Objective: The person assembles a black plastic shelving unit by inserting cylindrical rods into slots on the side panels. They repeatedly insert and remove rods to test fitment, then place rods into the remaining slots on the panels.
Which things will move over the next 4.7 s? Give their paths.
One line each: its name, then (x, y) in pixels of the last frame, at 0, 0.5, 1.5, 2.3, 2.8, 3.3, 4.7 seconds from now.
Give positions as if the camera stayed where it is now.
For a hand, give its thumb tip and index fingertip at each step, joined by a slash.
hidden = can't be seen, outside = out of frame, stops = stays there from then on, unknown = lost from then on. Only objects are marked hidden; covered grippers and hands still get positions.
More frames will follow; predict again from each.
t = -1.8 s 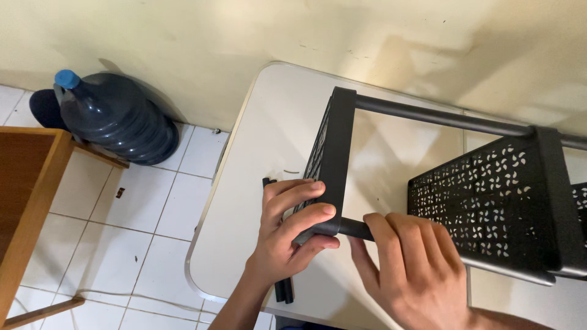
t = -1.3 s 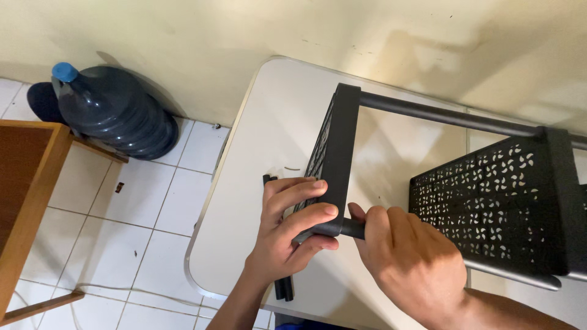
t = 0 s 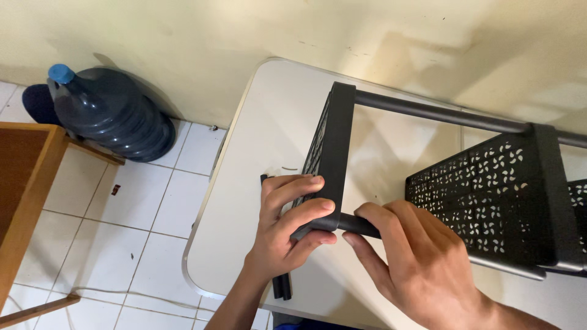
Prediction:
black plastic shelving unit: (474, 181) (474, 177) (473, 180) (480, 186) (480, 185) (480, 186) (491, 192)
black cylindrical rod: (440, 114) (443, 111) (442, 112) (447, 115) (447, 113) (446, 115) (457, 119)
right hand: (352, 236)/(369, 212) (362, 238)/(379, 221) (370, 240)/(387, 208) (380, 243)/(383, 223) (378, 238)/(383, 236) (373, 244)/(377, 224) (382, 242)/(391, 236)

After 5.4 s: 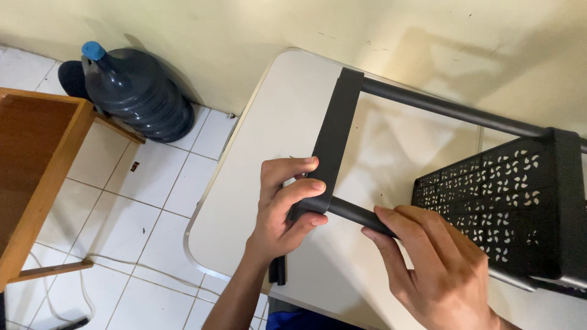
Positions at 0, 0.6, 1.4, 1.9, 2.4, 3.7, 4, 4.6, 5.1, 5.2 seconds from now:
black plastic shelving unit: (481, 184) (479, 183) (478, 183) (477, 182) (480, 183) (488, 188) (500, 198) (537, 216) stops
black cylindrical rod: (429, 245) (430, 245) (427, 244) (426, 242) (422, 244) (406, 245) (400, 245) (395, 246) (389, 265) (386, 265)
black cylindrical rod: (454, 110) (452, 109) (452, 109) (451, 109) (454, 110) (464, 114) (477, 120) (519, 132) stops
left hand: (329, 215)/(322, 185) (330, 214)/(322, 185) (330, 214)/(323, 186) (330, 214)/(322, 185) (331, 213)/(323, 185) (330, 214)/(321, 184) (329, 209)/(321, 179) (358, 237)/(358, 234) (405, 217)/(397, 212) (406, 217)/(399, 211)
right hand: (370, 230)/(386, 210) (371, 228)/(382, 210) (368, 231)/(385, 207) (367, 231)/(379, 208) (374, 229)/(378, 219) (368, 232)/(369, 214) (373, 234)/(371, 218) (405, 229)/(386, 211) (394, 245)/(373, 230) (390, 253)/(369, 234)

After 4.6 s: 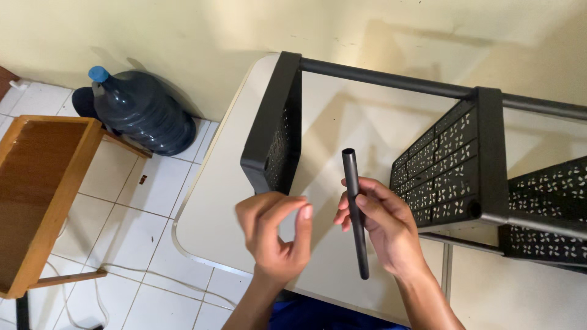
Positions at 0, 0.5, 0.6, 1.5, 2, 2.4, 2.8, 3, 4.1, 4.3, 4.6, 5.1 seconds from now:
black cylindrical rod: (356, 215) (353, 233) (351, 234) (345, 242) (333, 236) (339, 249) (335, 248) (330, 246) (325, 243) (328, 234) (326, 245) (324, 245)
left hand: (308, 202)/(300, 196) (356, 184)/(352, 182) (357, 184)/(354, 180) (349, 193)/(342, 194) (297, 216)/(296, 215) (272, 239)/(274, 234) (258, 259)/(266, 251) (259, 273)/(264, 265) (323, 313)/(329, 305) (288, 292)/(295, 285) (251, 277)/(255, 268) (250, 251)/(249, 240)
right hand: (362, 197)/(346, 184) (359, 215)/(341, 206) (357, 224)/(339, 211) (347, 284)/(334, 273) (381, 269)/(373, 257) (399, 263)/(392, 253) (400, 246)/(397, 235) (391, 231)/(389, 219) (322, 190)/(327, 164) (361, 194)/(364, 168) (398, 227)/(399, 208) (409, 248)/(408, 235)

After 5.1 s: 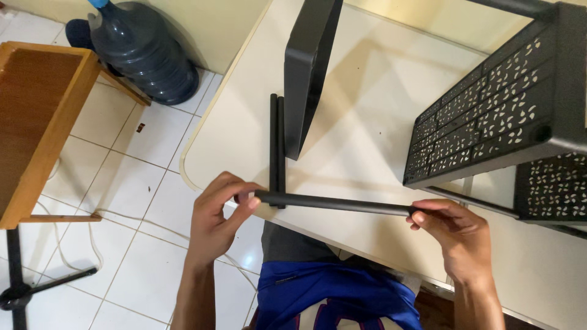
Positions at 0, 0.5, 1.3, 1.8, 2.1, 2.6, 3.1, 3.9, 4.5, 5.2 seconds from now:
black plastic shelving unit: (486, 105) (486, 105) (486, 105) (486, 105) (486, 105) (486, 105) (486, 105) (482, 104) (444, 124) (455, 130)
black cylindrical rod: (335, 204) (339, 193) (311, 192) (258, 168) (253, 157) (267, 156) (262, 156) (263, 163) stops
black cylindrical rod: outside outside hidden hidden hidden hidden hidden outside (425, 25) (436, 49)
left hand: (260, 201)/(259, 190) (324, 152)/(321, 144) (305, 162)/(304, 146) (262, 181)/(263, 161) (263, 165)/(252, 152) (271, 159)/(262, 145) (265, 154)/(255, 145) (341, 19)/(333, 14) (333, 15)/(312, 2) (332, 41)/outside
right hand: (418, 217)/(418, 204) (357, 245)/(357, 237) (327, 246)/(330, 240) (288, 236)/(295, 227) (280, 225)/(286, 214) (293, 214)/(298, 212) (308, 213)/(314, 209) (427, 176)/(441, 144) (426, 63)/(432, 32) (439, 61)/(447, 40)

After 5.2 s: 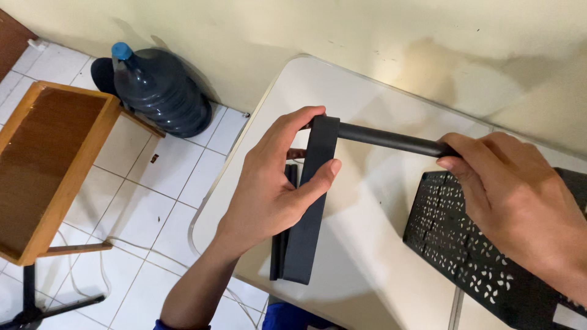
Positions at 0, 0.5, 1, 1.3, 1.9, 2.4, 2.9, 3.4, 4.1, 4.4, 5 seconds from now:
black plastic shelving unit: (459, 225) (459, 234) (478, 186) (479, 181) (477, 190) (479, 193) (466, 205) (470, 213) stops
black cylindrical rod: (440, 149) (432, 209) (415, 255) (408, 255) (408, 259) (396, 267) (383, 273) (378, 278) (382, 277) (372, 275) (381, 281)
left hand: (339, 164)/(324, 107) (320, 231)/(296, 185) (269, 240)/(273, 212) (306, 270)/(274, 233) (284, 244)/(257, 217) (264, 252)/(258, 224) (286, 251)/(292, 231) (291, 250)/(292, 234) (292, 250)/(290, 235) (293, 249)/(290, 233) (293, 252)/(292, 238)
right hand: (443, 165)/(452, 144) (434, 226)/(442, 203) (412, 258)/(420, 245) (410, 260)/(417, 248) (408, 262)/(417, 252) (391, 267)/(400, 257) (372, 274)/(383, 261) (320, 241)/(343, 264) (325, 264)/(340, 256) (321, 245)/(334, 244) (319, 272)/(338, 270)

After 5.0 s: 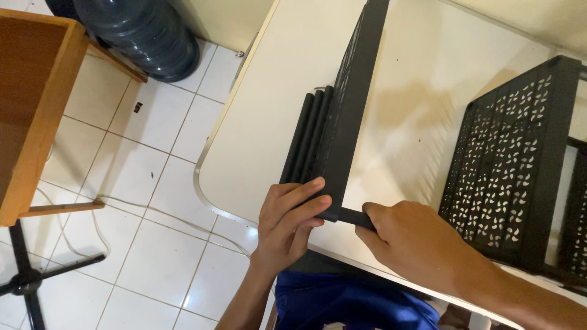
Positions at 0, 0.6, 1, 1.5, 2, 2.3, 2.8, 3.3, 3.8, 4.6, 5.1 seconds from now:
black plastic shelving unit: (504, 165) (500, 161) (501, 161) (506, 164) (528, 150) (518, 150) (510, 154) (504, 155) (513, 154) (506, 155) (512, 154)
black cylindrical rod: (427, 239) (426, 236) (428, 239) (428, 239) (423, 224) (395, 222) (392, 223) (374, 222) (389, 222) (374, 219) (392, 221)
left hand: (326, 213)/(328, 197) (326, 214)/(325, 196) (326, 214)/(326, 199) (326, 214)/(324, 198) (386, 232)/(410, 211) (425, 227)/(432, 210) (431, 206)/(410, 235) (414, 231)/(397, 233) (445, 209)/(424, 224) (406, 230)/(410, 237) (453, 242)/(455, 222)
right hand: (353, 233)/(374, 229) (361, 214)/(379, 206) (356, 210)/(388, 231) (361, 231)/(377, 222) (439, 258)/(479, 206) (457, 253)/(546, 212) (454, 250)/(517, 212) (457, 247)/(516, 210) stops

